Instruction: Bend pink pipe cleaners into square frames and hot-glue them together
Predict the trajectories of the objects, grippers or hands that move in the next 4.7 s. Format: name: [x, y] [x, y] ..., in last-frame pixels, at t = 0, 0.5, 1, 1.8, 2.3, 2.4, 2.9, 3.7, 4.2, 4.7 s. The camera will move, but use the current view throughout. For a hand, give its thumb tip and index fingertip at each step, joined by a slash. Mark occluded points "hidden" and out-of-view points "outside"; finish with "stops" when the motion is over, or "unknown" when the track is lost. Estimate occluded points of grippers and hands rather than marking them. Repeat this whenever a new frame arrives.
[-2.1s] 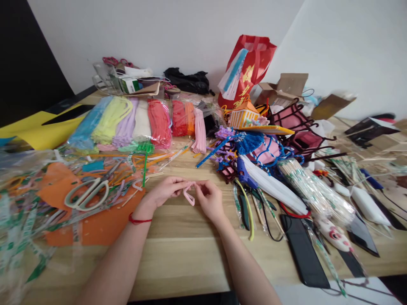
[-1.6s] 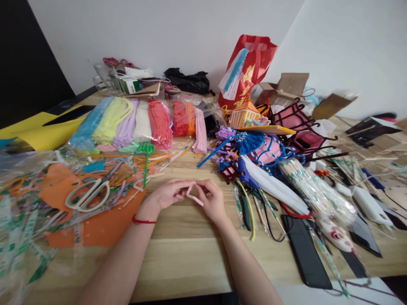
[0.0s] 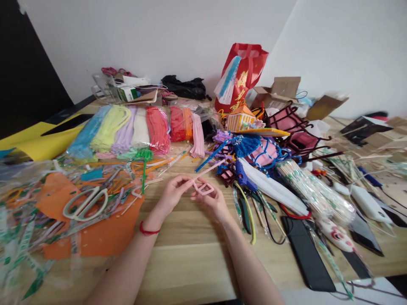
pink pipe cleaner frame: [202, 183] [204, 181] [203, 184] [196, 184] [197, 185] [198, 189] [199, 195] [198, 191] stops
left hand: [194, 182]/[193, 182] [198, 185]/[198, 187] [197, 187]/[197, 193] [196, 182]/[197, 179] [196, 185]/[197, 183] [196, 186]/[196, 183] [196, 188]/[196, 185] [195, 186]/[194, 183] stops
right hand: [197, 196]/[198, 181] [200, 187]/[200, 188] [197, 189]/[196, 194] [201, 188]/[201, 195] [205, 185]/[204, 186] [207, 184]/[206, 186] [201, 186]/[200, 189] stops

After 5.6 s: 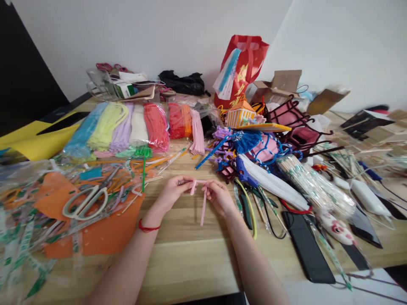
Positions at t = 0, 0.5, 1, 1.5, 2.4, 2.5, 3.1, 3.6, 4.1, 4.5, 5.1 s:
left hand: [196, 184]/[195, 182] [195, 184]/[195, 180] [194, 180]/[197, 181] [194, 181]/[193, 189] [194, 188]/[197, 187] [195, 189]/[197, 187] [194, 187]/[197, 185] [191, 179]/[194, 185] [202, 189]/[204, 191] [208, 187]/[207, 193] [208, 189]/[211, 194]

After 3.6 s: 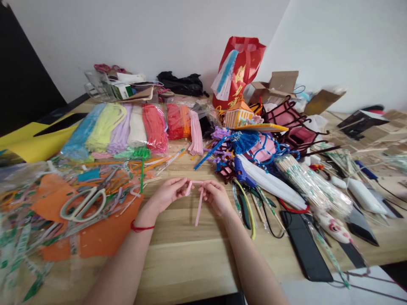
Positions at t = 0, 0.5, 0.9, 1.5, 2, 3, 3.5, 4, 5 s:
pink pipe cleaner frame: [196, 187] [199, 184] [198, 185] [200, 183] [200, 180] [200, 180] [199, 181] [198, 181] [194, 178]
left hand: [190, 180]/[193, 186] [201, 189]/[203, 191] [206, 188]/[205, 194] [207, 189]/[209, 195] [205, 193]/[206, 188] [204, 193]/[207, 192] [199, 191]/[205, 189] [198, 189]/[206, 189] [190, 180]/[192, 177]
right hand: [203, 184]/[202, 187] [206, 182]/[205, 184] [204, 184]/[202, 185] [207, 181]/[205, 184] [210, 180]/[209, 182] [210, 180]/[209, 180] [210, 180]/[210, 181] [209, 181]/[208, 181] [204, 183]/[206, 172]

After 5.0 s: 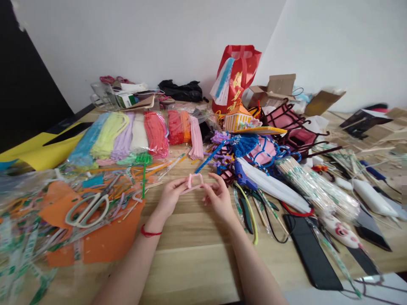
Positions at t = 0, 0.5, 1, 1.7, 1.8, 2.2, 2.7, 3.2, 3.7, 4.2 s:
pink pipe cleaner frame: [195, 182] [194, 186] [195, 184] [196, 185] [196, 184] [197, 184] [196, 188] [197, 188] [200, 190] [200, 191]
left hand: [191, 184]/[192, 181] [191, 186]/[192, 184] [185, 185]/[191, 181] [194, 193]/[197, 185] [193, 192]/[197, 186] [190, 190]/[193, 189] [191, 192]/[195, 193] [192, 192]/[196, 194] [193, 194]/[199, 195] [196, 197]/[201, 198]
right hand: [204, 187]/[206, 177] [198, 195]/[195, 189] [198, 193]/[196, 191] [199, 192]/[199, 192] [198, 192]/[198, 192] [204, 185]/[201, 183] [200, 189]/[199, 194] [202, 189]/[200, 192] [206, 185]/[205, 191] [207, 185]/[205, 188]

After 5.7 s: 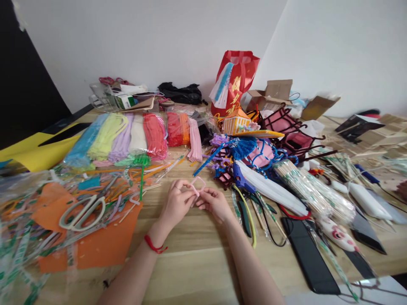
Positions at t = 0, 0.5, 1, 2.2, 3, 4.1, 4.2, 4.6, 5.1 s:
pink pipe cleaner frame: [196, 187] [197, 188] [199, 188] [196, 197] [195, 199] [186, 185] stops
blue hot glue gun: [244, 180] [244, 180] [244, 180] [244, 180] [259, 190] [219, 201] stops
left hand: [195, 194]/[198, 195] [196, 195]/[199, 193] [198, 201]/[203, 194] [190, 199]/[195, 200] [187, 200]/[194, 202] [180, 190]/[181, 192] stops
right hand: [200, 192]/[199, 194] [202, 191]/[199, 191] [205, 189]/[203, 191] [253, 189]/[256, 174] [245, 191]/[244, 192] [213, 201]/[211, 208] [213, 202]/[212, 210] [212, 204]/[212, 213] [212, 205]/[212, 216]

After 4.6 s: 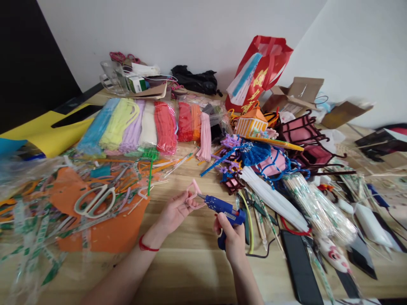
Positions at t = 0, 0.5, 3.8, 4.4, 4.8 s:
blue hot glue gun: [225, 213] [225, 214] [290, 203] [261, 193] [263, 197]
left hand: [189, 194]/[190, 198] [189, 194]/[191, 197] [184, 194]/[184, 192] [190, 201]/[197, 199] [190, 203]/[199, 202]
right hand: [219, 213]/[217, 221] [219, 215]/[217, 223] [275, 208]/[281, 202] [261, 198]/[266, 187] [215, 196]/[209, 199]

